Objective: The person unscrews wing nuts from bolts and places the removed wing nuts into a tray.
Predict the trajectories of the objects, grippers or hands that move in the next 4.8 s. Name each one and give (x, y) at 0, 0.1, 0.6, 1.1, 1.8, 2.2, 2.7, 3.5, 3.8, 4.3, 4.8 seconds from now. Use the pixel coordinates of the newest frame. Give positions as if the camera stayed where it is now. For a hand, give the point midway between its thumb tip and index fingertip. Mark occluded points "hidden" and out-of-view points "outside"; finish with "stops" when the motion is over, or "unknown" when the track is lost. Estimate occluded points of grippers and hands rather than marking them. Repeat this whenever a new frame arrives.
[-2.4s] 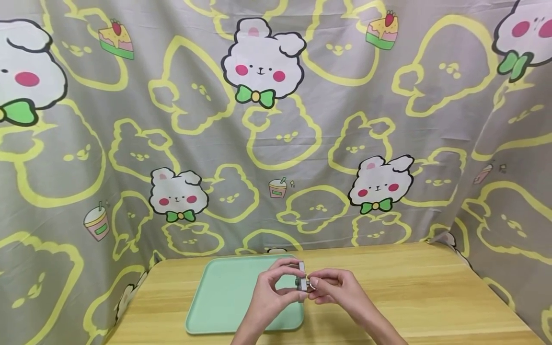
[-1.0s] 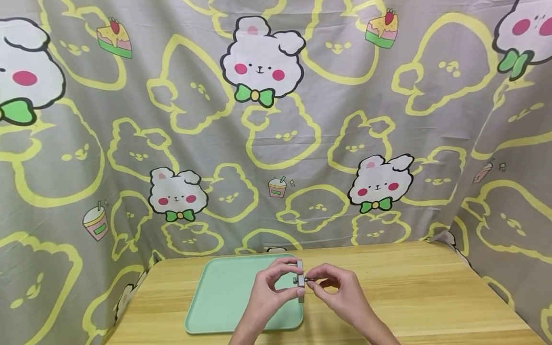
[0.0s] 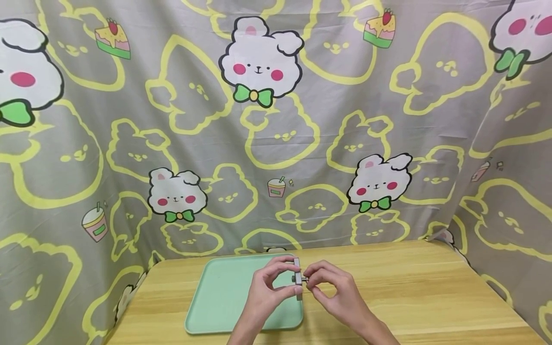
right hand: (310, 290) (308, 291) (310, 277) (311, 282) (310, 284) (310, 290) (309, 278) (309, 283) (308, 282) (306, 287) (305, 287)

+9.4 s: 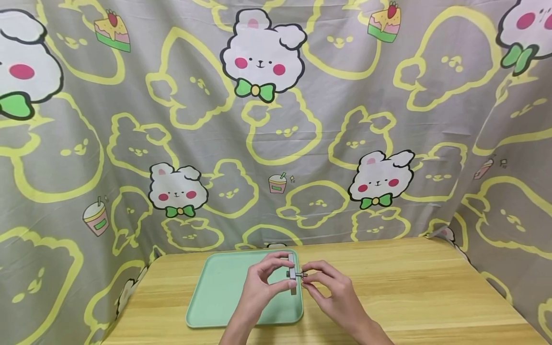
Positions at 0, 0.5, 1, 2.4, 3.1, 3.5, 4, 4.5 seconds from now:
right hand: (303, 287) (305, 274) (306, 277) (304, 281) (307, 276) (306, 278) (305, 283) (303, 288)

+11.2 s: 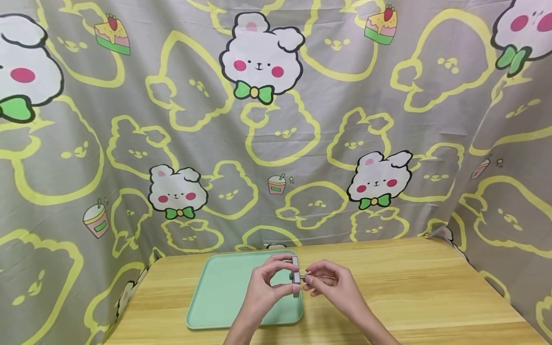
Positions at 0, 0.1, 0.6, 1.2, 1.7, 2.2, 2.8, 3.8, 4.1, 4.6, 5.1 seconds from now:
right hand: (307, 277) (307, 277) (305, 284) (304, 287) (309, 269) (306, 276) (307, 277) (304, 288) (305, 282) (308, 272) (306, 276)

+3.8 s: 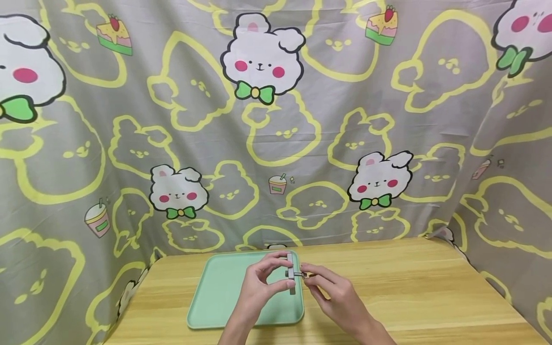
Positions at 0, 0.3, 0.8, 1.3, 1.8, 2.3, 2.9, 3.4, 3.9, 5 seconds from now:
right hand: (304, 288) (305, 282) (308, 272) (306, 276) (306, 278) (306, 286) (306, 285) (308, 271) (307, 276) (306, 286)

